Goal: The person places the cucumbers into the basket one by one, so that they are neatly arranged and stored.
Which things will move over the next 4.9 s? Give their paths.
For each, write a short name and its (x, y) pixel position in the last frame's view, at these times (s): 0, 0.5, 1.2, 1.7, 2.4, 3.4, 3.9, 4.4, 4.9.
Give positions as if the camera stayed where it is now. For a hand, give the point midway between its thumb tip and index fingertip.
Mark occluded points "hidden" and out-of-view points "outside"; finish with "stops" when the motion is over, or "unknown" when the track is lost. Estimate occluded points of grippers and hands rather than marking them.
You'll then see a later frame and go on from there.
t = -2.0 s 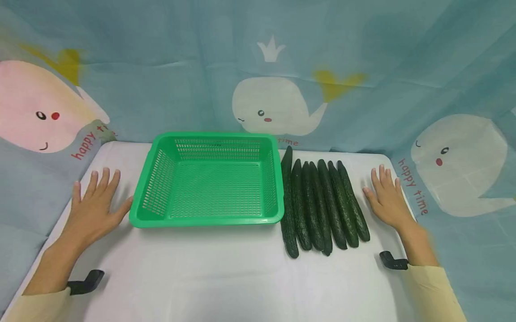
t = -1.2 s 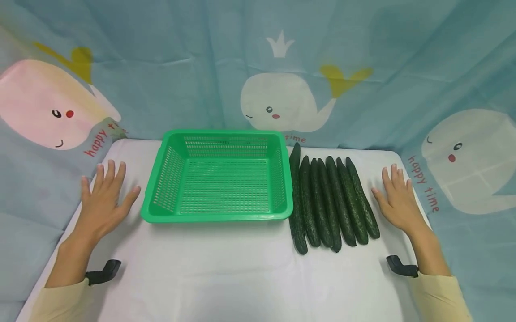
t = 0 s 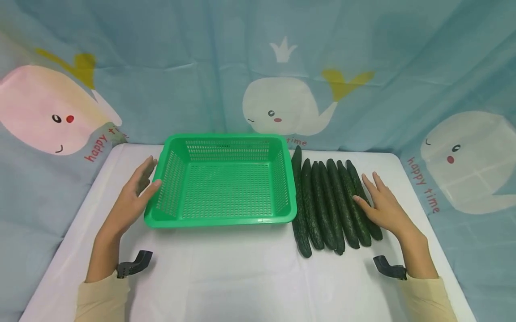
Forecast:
dark green cucumber: (363, 199) (363, 199) (363, 200) (364, 200) (372, 184) (307, 159) (268, 158) (239, 166) (222, 174)
left hand: (148, 170) (147, 172) (153, 180) stops
right hand: (355, 187) (358, 188) (361, 197) (365, 201) (373, 189) (309, 171) (277, 170) (250, 174) (235, 179)

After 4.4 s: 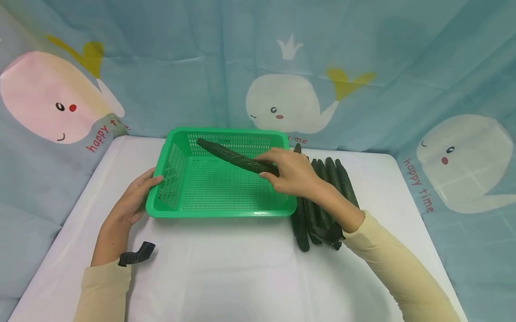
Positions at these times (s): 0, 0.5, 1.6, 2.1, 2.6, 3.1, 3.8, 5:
dark green cucumber: (241, 161) (224, 168) (228, 190) stops
right hand: (252, 169) (237, 173) (234, 174) (255, 177) (285, 176) (313, 179) (335, 180) (349, 195)

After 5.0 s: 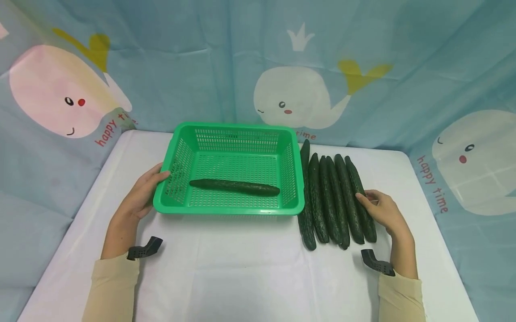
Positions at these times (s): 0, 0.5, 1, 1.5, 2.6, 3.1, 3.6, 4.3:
dark green cucumber: (360, 199) (361, 199) (363, 203) (368, 191) (361, 182) (343, 164) (329, 150) (289, 139)
right hand: (358, 194) (358, 196) (362, 200) (367, 192) (362, 184) (344, 173) (333, 163) (297, 151)

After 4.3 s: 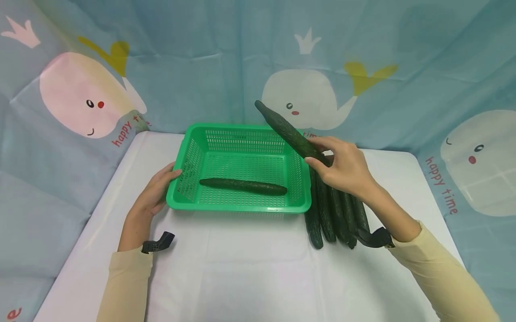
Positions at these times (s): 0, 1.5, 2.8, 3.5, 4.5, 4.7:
dark green cucumber: (295, 139) (244, 163) (239, 201) (245, 197) stops
right hand: (303, 151) (253, 169) (248, 178) (276, 164) (322, 170) (330, 169)

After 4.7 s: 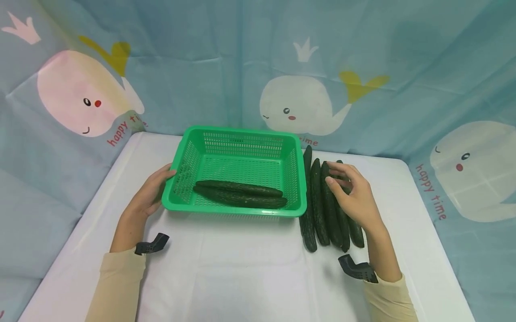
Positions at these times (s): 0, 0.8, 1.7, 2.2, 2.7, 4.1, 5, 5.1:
dark green cucumber: (352, 212) (352, 212) (353, 201) (352, 203) (356, 204) (359, 198) (344, 175) (338, 170)
right hand: (325, 172) (351, 179) (346, 194) (348, 199) (353, 199) (358, 197) (345, 181) (339, 178)

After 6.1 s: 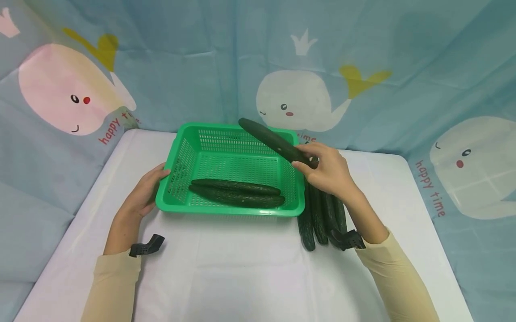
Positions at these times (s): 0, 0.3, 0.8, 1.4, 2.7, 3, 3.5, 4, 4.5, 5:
dark green cucumber: (278, 144) (261, 143) (242, 149) (228, 154) (239, 165) stops
right hand: (290, 157) (272, 152) (252, 154) (237, 156) (285, 161) (306, 164) (322, 172) (334, 178) (334, 185) (335, 193)

